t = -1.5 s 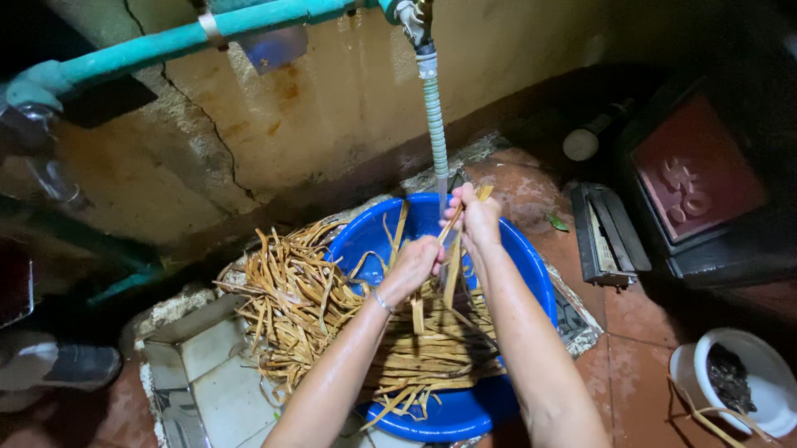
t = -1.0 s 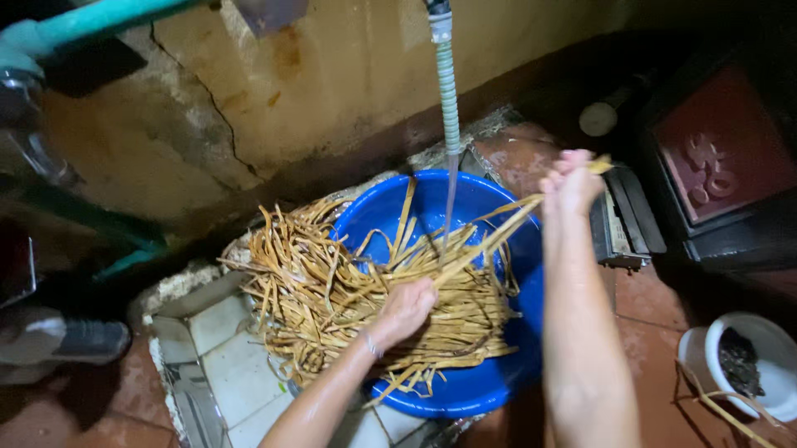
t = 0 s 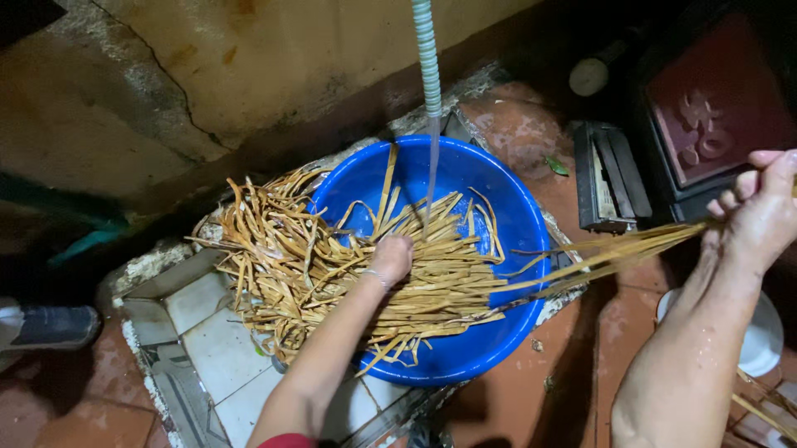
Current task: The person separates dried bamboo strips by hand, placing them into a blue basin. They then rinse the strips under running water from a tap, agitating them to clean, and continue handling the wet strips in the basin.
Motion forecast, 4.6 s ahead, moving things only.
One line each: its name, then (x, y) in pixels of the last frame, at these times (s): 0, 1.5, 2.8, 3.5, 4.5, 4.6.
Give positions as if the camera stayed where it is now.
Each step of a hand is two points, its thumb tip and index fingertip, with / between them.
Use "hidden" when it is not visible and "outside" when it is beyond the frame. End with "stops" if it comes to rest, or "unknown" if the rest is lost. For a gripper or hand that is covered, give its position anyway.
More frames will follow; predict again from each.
bundle of bamboo strips: (623, 251) (444, 220) (585, 276) (469, 256) (443, 211) (446, 218)
left hand: (406, 248)/(408, 248) (443, 168)/(443, 180) (412, 260)/(415, 259) (395, 240)/(391, 240) (438, 161)/(439, 176) (444, 174)/(444, 188)
right hand: (785, 152)/(747, 165) (459, 130)/(454, 130) (644, 169)/(632, 180) (462, 183)/(450, 195) (450, 125)/(445, 129) (468, 122)/(463, 126)

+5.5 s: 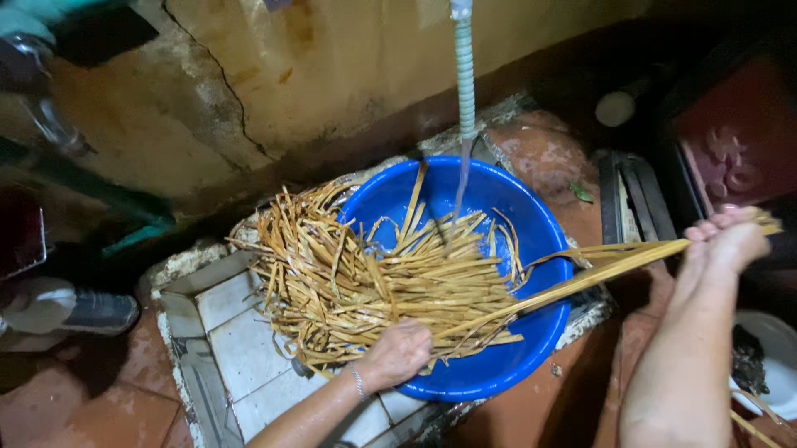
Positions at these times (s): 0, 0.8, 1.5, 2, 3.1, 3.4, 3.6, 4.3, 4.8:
bundle of bamboo strips: (598, 274) (569, 285) (454, 234) (448, 233) (560, 247) (616, 279) (630, 278) (514, 284) (470, 255)
left hand: (426, 346)/(417, 347) (415, 259)/(415, 261) (432, 243)/(439, 232) (455, 179)/(455, 182) (404, 323)/(399, 325) (397, 295)/(407, 274) (427, 276)/(431, 274) (423, 235)/(422, 232) (449, 204)/(452, 211)
right hand: (739, 206)/(731, 209) (549, 214)/(559, 210) (473, 159)/(467, 154) (460, 159)/(448, 159) (665, 172)/(670, 175) (733, 187)/(727, 192) (727, 179)/(723, 192) (490, 219)/(487, 224) (457, 184)/(453, 183)

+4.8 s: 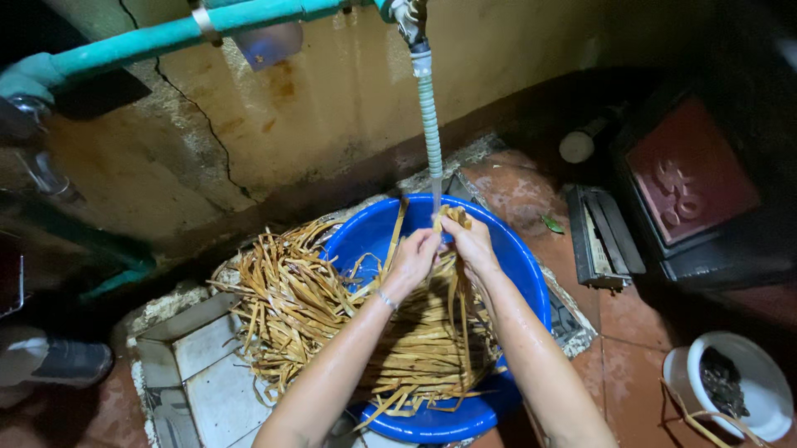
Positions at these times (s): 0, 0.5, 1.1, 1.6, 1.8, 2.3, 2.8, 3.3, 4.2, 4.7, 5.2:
bundle of bamboo strips: (457, 286) (440, 274) (514, 262) (590, 294) (614, 304) (507, 331) (446, 283) (436, 271) (490, 246) (542, 272) (581, 272)
left hand: (434, 238)/(438, 244) (436, 228)/(434, 238) (432, 333)/(426, 339) (404, 382)/(397, 383) (397, 359)/(402, 345) (417, 277)/(407, 271) (408, 324)/(411, 319) (429, 212)/(431, 222) (446, 294)/(443, 302) (424, 363)/(417, 367) (420, 362)/(413, 303)
right hand: (441, 219)/(437, 217) (442, 189)/(439, 189) (589, 181)/(591, 186) (717, 242)/(721, 242) (719, 233)/(721, 237) (486, 260)/(489, 261) (467, 219)/(460, 215) (429, 199)/(424, 200) (534, 167)/(532, 174) (650, 207)/(650, 209) (689, 201)/(679, 203)

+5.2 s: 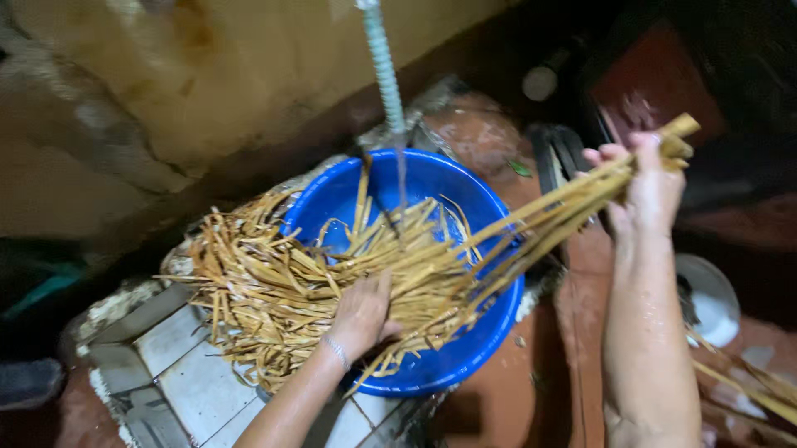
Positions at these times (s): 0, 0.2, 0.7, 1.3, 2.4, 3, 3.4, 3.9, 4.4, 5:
bundle of bamboo strips: (548, 221) (535, 218) (598, 266) (793, 440) (745, 361) stops
thin bundle of bamboo strips: hidden hidden hidden hidden hidden (443, 243) (438, 242) (416, 209) (437, 200) (529, 257)
left hand: (399, 329)/(386, 272) (483, 310)/(460, 215) (450, 310)/(447, 299) (628, 335)/(641, 311) (404, 292)/(401, 290) (427, 256)/(426, 254) (418, 275)/(415, 272) (415, 174)/(422, 182) (426, 211)/(429, 227) (400, 307)/(396, 313)
right hand: (645, 137)/(636, 141) (622, 146)/(599, 148) outside outside (574, 340)/(572, 331) (458, 274)/(449, 274) (476, 199)/(465, 193) (414, 164)/(408, 165) (459, 153)/(457, 153) (652, 190)/(649, 191)

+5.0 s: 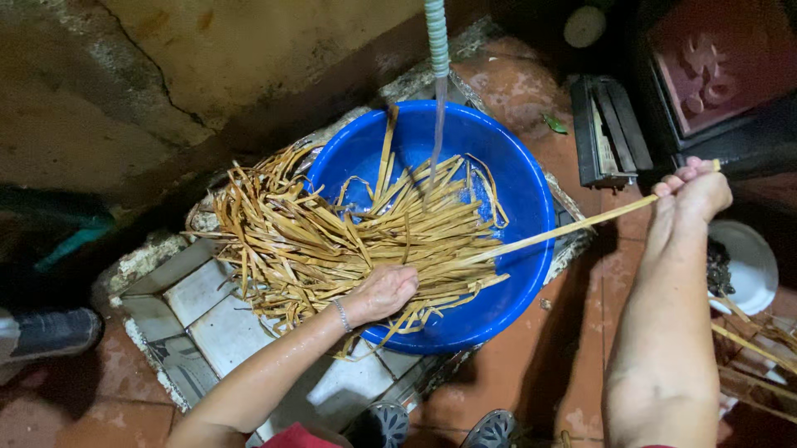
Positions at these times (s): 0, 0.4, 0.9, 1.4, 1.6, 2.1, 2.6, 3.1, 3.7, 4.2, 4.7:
thin bundle of bamboo strips: (554, 233) (560, 278) (475, 248) (423, 198) (443, 207) (521, 192) (588, 227) (461, 248) (449, 221) (478, 188) (572, 235)
left hand: (414, 283)/(409, 288) (429, 264)/(420, 267) (428, 166)/(430, 169) (427, 140)/(433, 154) (443, 154)/(447, 171) (440, 233)/(439, 242) (418, 234)/(416, 233) (413, 220)/(412, 218) (430, 139)/(435, 155) (460, 191)/(456, 202) (451, 287)/(440, 290)
right hand: (698, 162)/(695, 163) (621, 188)/(622, 193) (468, 156)/(461, 159) (421, 117)/(413, 123) (464, 104)/(458, 108) (621, 107)/(614, 106) (660, 144)/(656, 147) (473, 183)/(461, 189) (428, 118)/(424, 121) (526, 113)/(521, 115) (705, 159)/(695, 156)

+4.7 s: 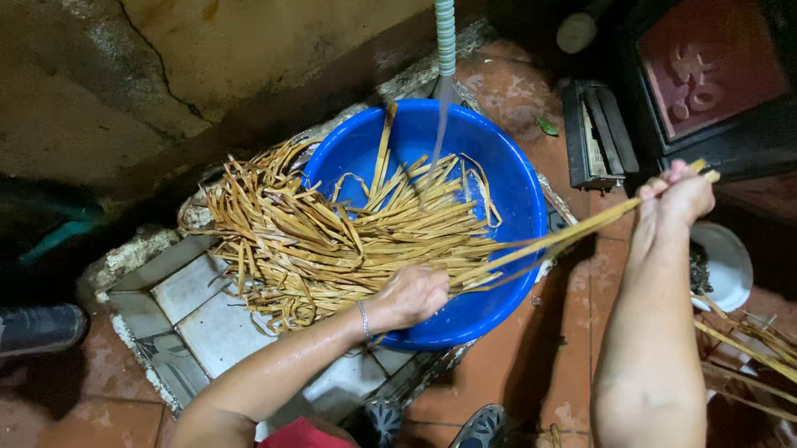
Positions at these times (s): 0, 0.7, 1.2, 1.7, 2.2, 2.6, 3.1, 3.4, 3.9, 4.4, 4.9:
thin bundle of bamboo strips: (560, 239) (566, 269) (451, 253) (441, 212) (444, 215) (496, 204) (536, 237) (569, 257) (548, 262) (448, 206) (443, 206)
left hand: (445, 288)/(434, 291) (423, 259)/(414, 257) (408, 204)/(411, 207) (404, 209)/(408, 210) (433, 162)/(440, 173) (443, 231)/(440, 241) (436, 283)/(432, 287) (400, 272)/(398, 275) (408, 244)/(404, 245) (413, 205)/(415, 206) (434, 134)/(438, 156)
right hand: (683, 168)/(674, 165) (650, 175)/(643, 181) (456, 179)/(443, 180) (430, 124)/(434, 118) (452, 123)/(444, 130) (570, 126)/(563, 131) (654, 162)/(650, 167) (717, 188)/(705, 196) (559, 191)/(565, 194) (441, 132)/(437, 134) (434, 120)/(429, 124)

